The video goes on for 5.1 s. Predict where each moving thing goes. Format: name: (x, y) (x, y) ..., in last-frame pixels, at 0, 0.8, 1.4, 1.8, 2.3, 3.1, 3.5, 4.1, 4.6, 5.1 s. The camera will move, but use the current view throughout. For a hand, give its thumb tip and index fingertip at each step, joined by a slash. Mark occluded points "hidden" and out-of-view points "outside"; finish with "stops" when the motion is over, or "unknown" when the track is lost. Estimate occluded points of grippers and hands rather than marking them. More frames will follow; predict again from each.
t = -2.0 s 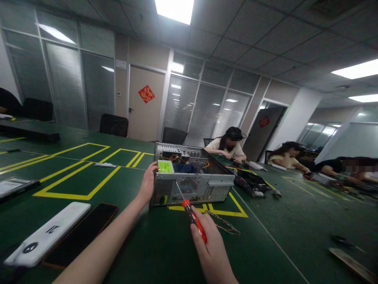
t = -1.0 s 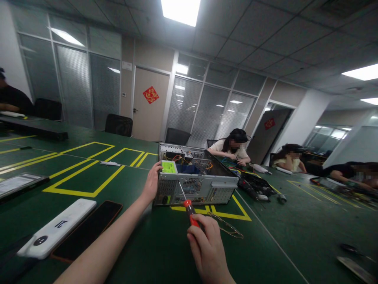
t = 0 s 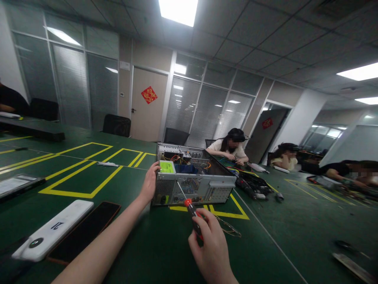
right hand: (200, 229)/(189, 218) (191, 228)/(184, 218) (195, 219)/(193, 213) (198, 221)/(193, 218) (193, 229)/(184, 212) (193, 229)/(191, 216) (202, 214)/(196, 207) (201, 214)/(201, 203) (195, 227)/(187, 214) (191, 225)/(191, 216)

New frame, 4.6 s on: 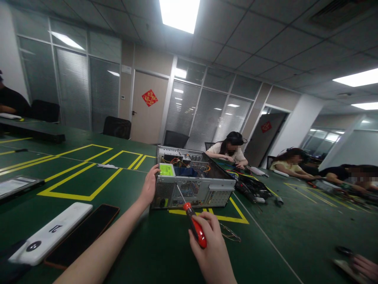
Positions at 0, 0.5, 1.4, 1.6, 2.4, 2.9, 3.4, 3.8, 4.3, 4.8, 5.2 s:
right hand: (193, 231)/(185, 217) (190, 229)/(190, 219) (192, 225)/(189, 217) (193, 224)/(189, 217) (195, 226)/(196, 211) (194, 223)/(196, 209) (192, 224)/(192, 209) (193, 227)/(194, 209) (195, 227)/(190, 213) (197, 218)/(193, 212) (185, 218)/(189, 238)

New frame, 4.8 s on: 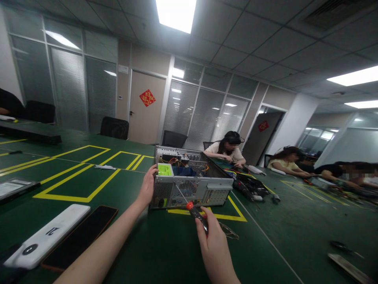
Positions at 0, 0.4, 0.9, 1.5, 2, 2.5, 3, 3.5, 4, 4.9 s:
red and black screwdriver: (193, 211) (188, 216) (188, 216) (185, 217) (187, 217) (187, 216) (183, 217) (182, 218) (183, 216) (177, 218)
right hand: (196, 217)/(192, 211) (184, 217)/(188, 237) (183, 216)/(190, 233) (189, 222)/(179, 231) (191, 221)/(181, 231) (188, 221)/(180, 230) (181, 218)/(177, 231) (177, 227)/(179, 239) (186, 226)/(176, 225) (186, 236)/(173, 227)

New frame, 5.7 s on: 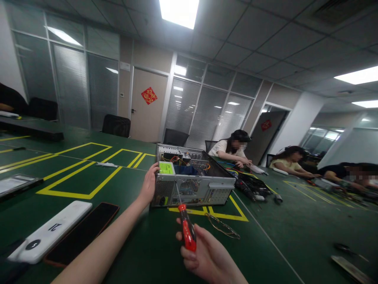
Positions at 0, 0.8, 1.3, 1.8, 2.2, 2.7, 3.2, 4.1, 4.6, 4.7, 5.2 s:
right hand: (194, 224)/(179, 223) (189, 224)/(179, 223) (186, 229)/(174, 224) (182, 222)/(181, 230) (181, 217)/(182, 228) (183, 215)/(183, 228) (182, 216)/(184, 231) (183, 214)/(181, 224) (182, 217)/(177, 224) stops

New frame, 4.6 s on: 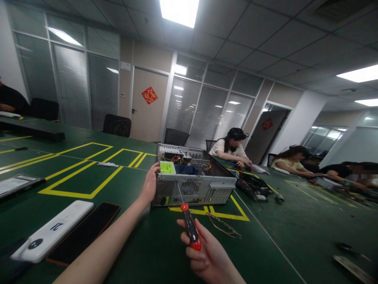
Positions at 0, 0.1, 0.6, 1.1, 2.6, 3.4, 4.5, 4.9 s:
red and black screwdriver: (187, 215) (188, 215) (187, 215) (187, 215) (183, 215) (185, 216) (178, 217) (189, 215)
right hand: (183, 217)/(178, 223) (184, 216)/(179, 223) (183, 218)/(179, 224) (182, 228)/(185, 238) (187, 230)/(180, 220) (192, 223)/(182, 223) (184, 233)/(172, 218) (192, 223)/(183, 226)

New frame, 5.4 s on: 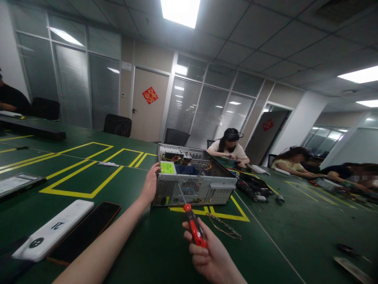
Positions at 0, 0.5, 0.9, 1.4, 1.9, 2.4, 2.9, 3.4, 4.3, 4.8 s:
right hand: (185, 213)/(185, 225) (187, 214)/(186, 225) (184, 215)/(191, 236) (188, 214)/(188, 226) (189, 211)/(185, 221) (196, 216)/(191, 223) (190, 215)/(190, 223) (189, 213)/(192, 225) (184, 219)/(189, 234) (186, 217)/(190, 233)

